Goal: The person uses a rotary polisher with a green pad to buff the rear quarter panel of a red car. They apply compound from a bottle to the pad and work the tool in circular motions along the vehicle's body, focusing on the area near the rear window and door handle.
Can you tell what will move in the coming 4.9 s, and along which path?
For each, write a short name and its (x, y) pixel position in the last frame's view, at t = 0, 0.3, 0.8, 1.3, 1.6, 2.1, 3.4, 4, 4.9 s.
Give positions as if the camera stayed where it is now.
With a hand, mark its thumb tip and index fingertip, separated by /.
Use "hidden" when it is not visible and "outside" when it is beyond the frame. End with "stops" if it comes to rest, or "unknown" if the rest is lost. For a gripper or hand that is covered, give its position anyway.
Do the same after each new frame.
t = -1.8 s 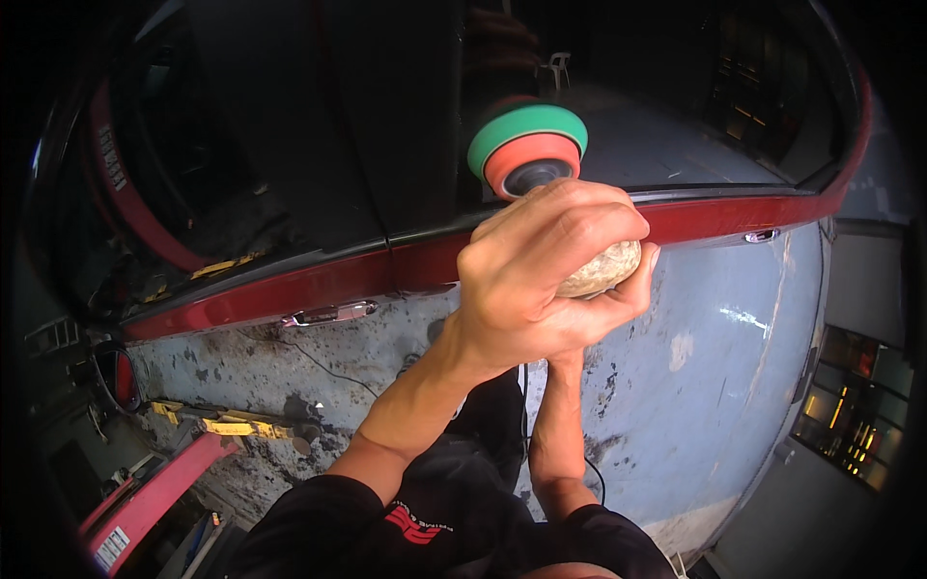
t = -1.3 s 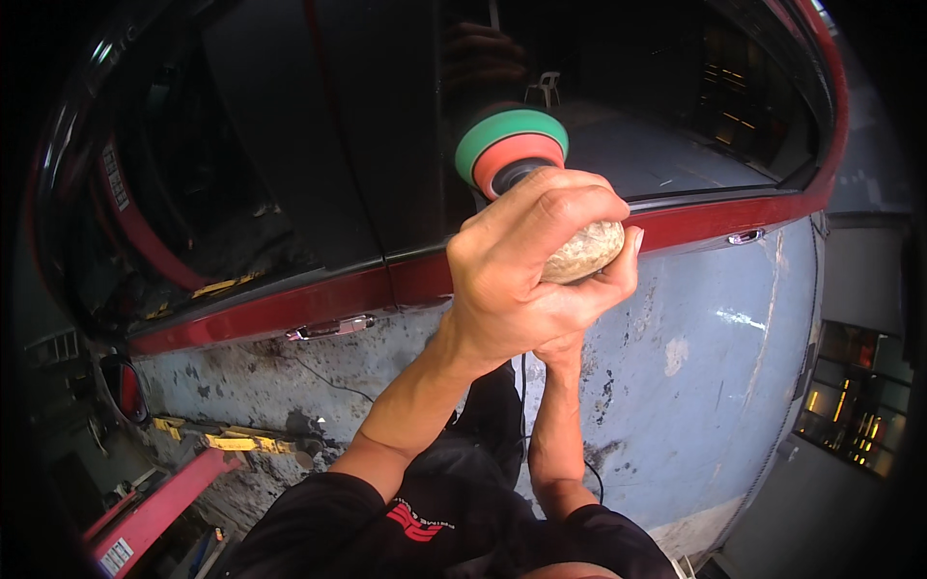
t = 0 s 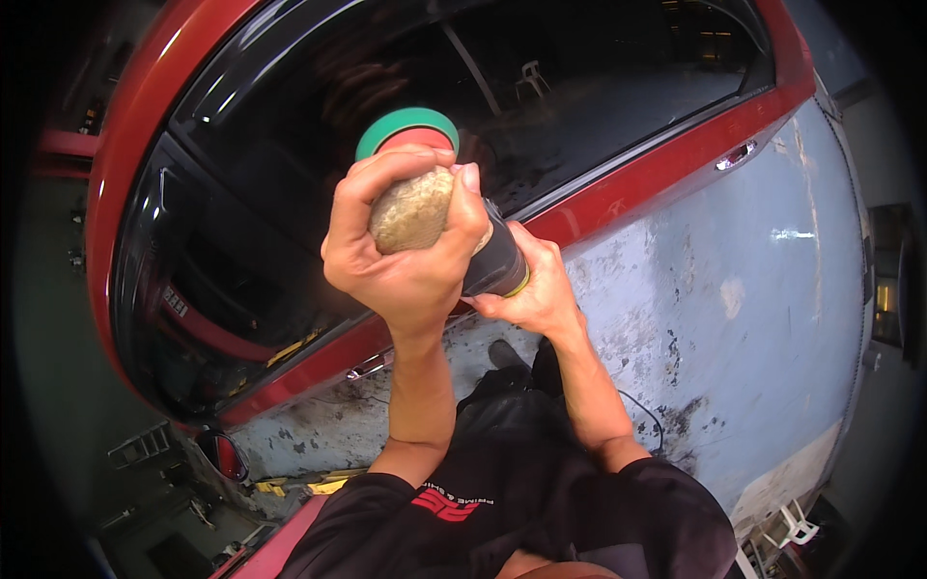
rotary polisher with green pad: (439, 214) (482, 193) (576, 164) (550, 202) (546, 210) (594, 197) (575, 217) (534, 243) (473, 273)
left hand: (460, 171)/(425, 154) (515, 151)/(489, 129) (633, 144)/(617, 121) (605, 192)/(592, 180) (601, 211)/(587, 197) (647, 199)/(639, 190) (622, 222)/(613, 212) (576, 246)/(566, 242) (508, 269)/(488, 264)
right hand: (470, 300)/(484, 243) (499, 282)/(512, 228) (576, 254)/(569, 207) (548, 281)/(548, 245) (539, 284)/(539, 253) (578, 263)/(584, 217) (564, 278)/(590, 234) (533, 291)/(561, 247) (485, 334)/(493, 278)

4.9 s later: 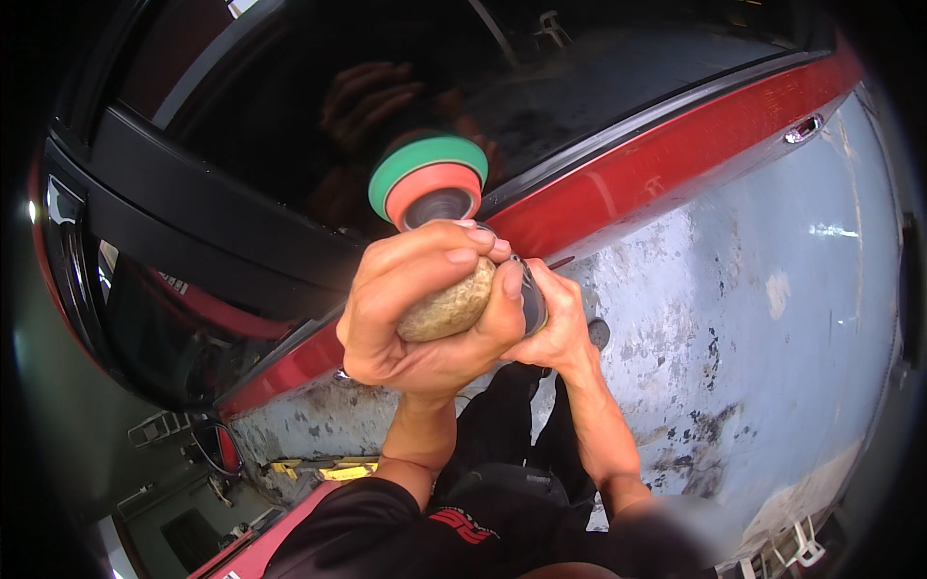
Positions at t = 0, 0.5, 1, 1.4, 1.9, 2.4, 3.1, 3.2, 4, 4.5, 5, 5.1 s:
rotary polisher with green pad: (461, 261) (508, 225) (559, 193) (598, 171) (534, 210) (580, 168) (603, 146) (584, 153) (480, 221) (450, 231) (406, 222) (392, 223)
left hand: (507, 258)/(459, 248) (580, 211)/(549, 190) (648, 172)/(629, 140) (687, 151)/(680, 116) (570, 151)/(537, 125) (641, 125)/(631, 94) (701, 138)/(694, 99) (678, 142)/(663, 100) (522, 209)/(444, 192) (472, 225)/(385, 208) (416, 214)/(327, 188) (409, 210)/(311, 187)
right hand: (489, 343)/(500, 266) (528, 320)/(541, 246) (560, 302)/(574, 230) (576, 285)/(592, 217) (529, 305)/(551, 227) (569, 281)/(590, 211) (583, 263)/(596, 197) (569, 271)/(584, 206) (504, 309)/(524, 259) (484, 311)/(504, 267) (446, 335)/(481, 223) (438, 342)/(473, 224)

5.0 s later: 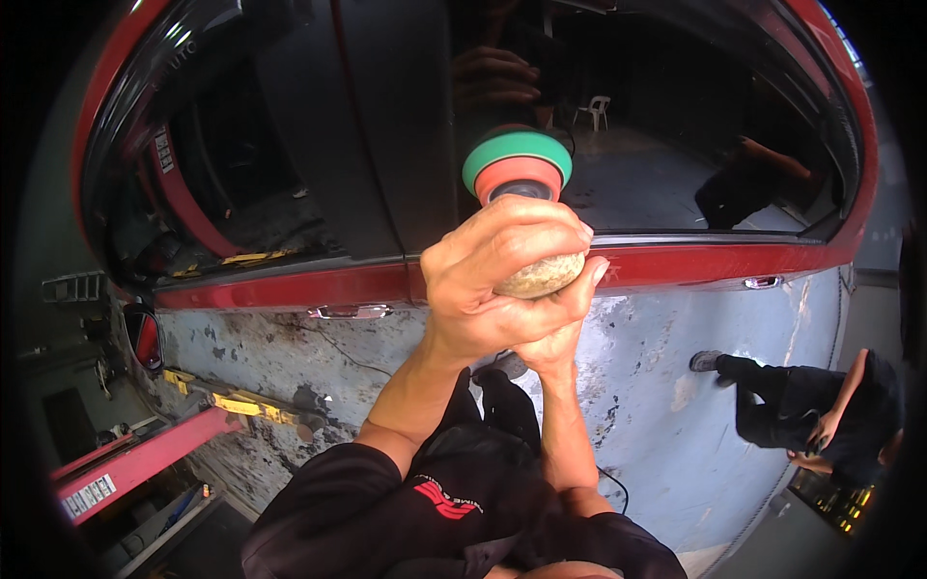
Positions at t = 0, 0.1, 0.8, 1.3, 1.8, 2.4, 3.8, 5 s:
rotary polisher with green pad: (533, 243) (530, 241) (542, 208) (546, 203) (600, 206) (668, 210) (567, 202) (728, 215)
left hand: (581, 259)/(580, 235) (584, 257)/(581, 232) (604, 211)/(607, 183) (607, 185)/(607, 159) (670, 188)/(658, 158) (738, 217)/(744, 196) (643, 198)/(646, 168) (778, 219)/(790, 205)
right hand: (496, 320)/(543, 255) (495, 323)/(542, 255) (497, 309)/(532, 260) (516, 300)/(549, 250) (564, 294)/(595, 243) (616, 290)/(635, 247) (525, 298)/(558, 246) (677, 279)/(691, 244)

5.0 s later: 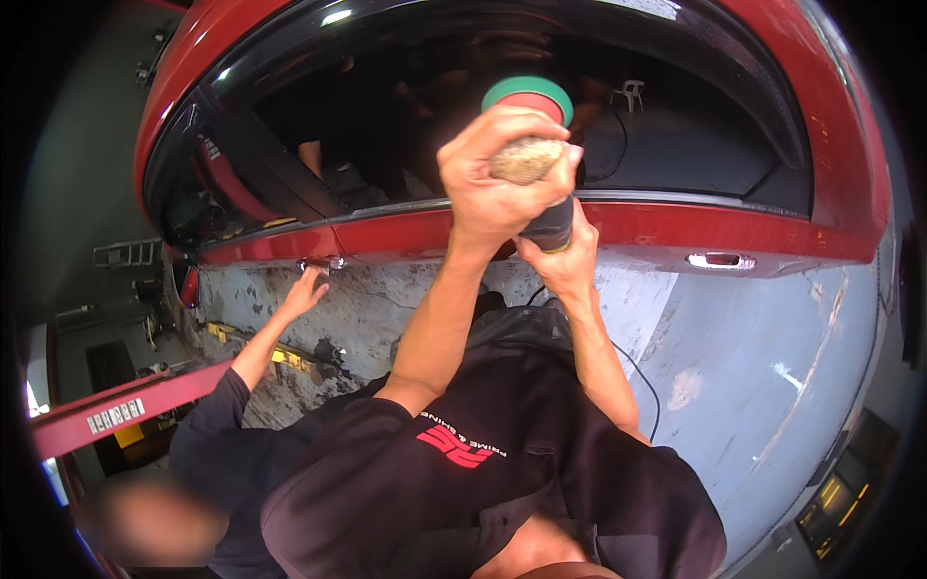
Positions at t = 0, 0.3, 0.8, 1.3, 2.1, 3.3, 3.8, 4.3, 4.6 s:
rotary polisher with green pad: (532, 162) (566, 170) (541, 171) (475, 177) (374, 187) (329, 181) (389, 179) (503, 187) (521, 188)
left hand: (567, 151)/(557, 130) (600, 173)/(589, 152) (574, 170)/(560, 152) (494, 171)/(474, 152) (367, 188)/(341, 173) (317, 175)/(293, 163) (385, 182)/(358, 160) (353, 134)/(236, 125) (354, 131)/(228, 133)
right hand: (513, 234)/(541, 200) (538, 239)/(560, 206) (517, 239)/(542, 202) (466, 245)/(493, 209) (383, 251)/(410, 213) (347, 242)/(372, 212) (384, 246)/(414, 211) (446, 241)/(472, 221) (461, 239)/(478, 226)

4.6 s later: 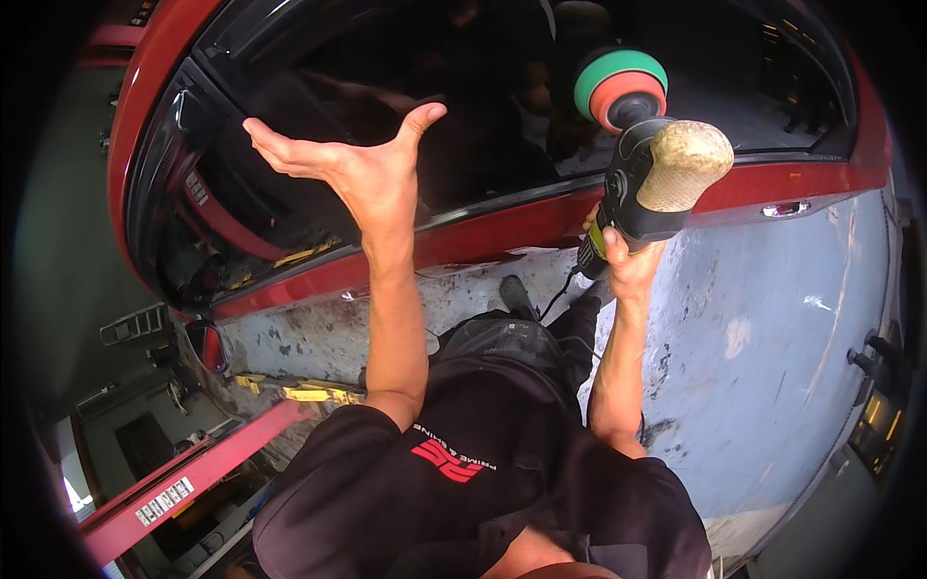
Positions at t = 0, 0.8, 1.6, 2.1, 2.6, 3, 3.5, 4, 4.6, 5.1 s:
rotary polisher with green pad: (652, 162) (636, 144) (596, 137) (576, 137) (540, 136) (537, 139) (489, 150) (470, 162) (546, 151) (487, 169)
left hand: (441, 106)/(250, 126) (684, 238)/(677, 119) (633, 203)/(675, 184) (598, 210)/(613, 193) (572, 204)/(575, 192) (558, 209)/(564, 191) (521, 210)/(523, 190) (501, 197)/(512, 186) (585, 205)/(612, 189) (531, 203)/(548, 194)
right hand: (594, 228)/(604, 210) (582, 228)/(591, 211) (572, 219)/(587, 192) (557, 223)/(576, 189) (542, 225)/(565, 180) (526, 222)/(554, 176) (480, 239)/(498, 205) (464, 251)/(496, 195) (519, 239)/(537, 202) (486, 261)/(518, 205)

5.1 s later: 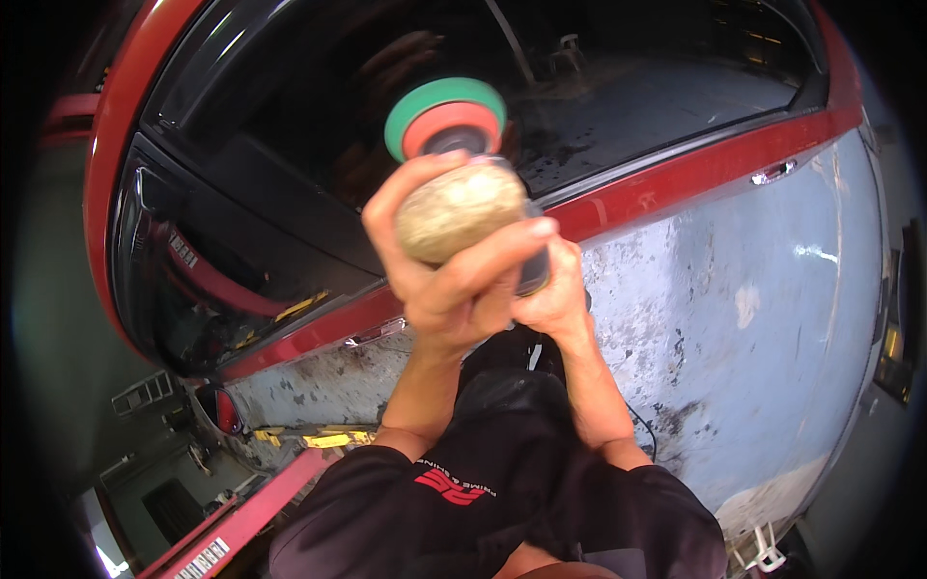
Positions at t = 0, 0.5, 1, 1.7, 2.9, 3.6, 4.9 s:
rotary polisher with green pad: (466, 200) (651, 154) (589, 164) (535, 201) (449, 251) (573, 216) (471, 276)
left hand: (517, 232)/(533, 221) (696, 221)/(718, 202) (637, 241)/(653, 230) (566, 271)/(564, 265) (479, 292)/(495, 293) (608, 281)/(616, 266) (501, 320)/(510, 311)
right hand: (483, 292)/(506, 228) (566, 264)/(594, 216) (541, 270)/(569, 227) (503, 291)/(530, 248) (450, 316)/(467, 264) (470, 315)/(487, 270) (451, 318)/(466, 281)

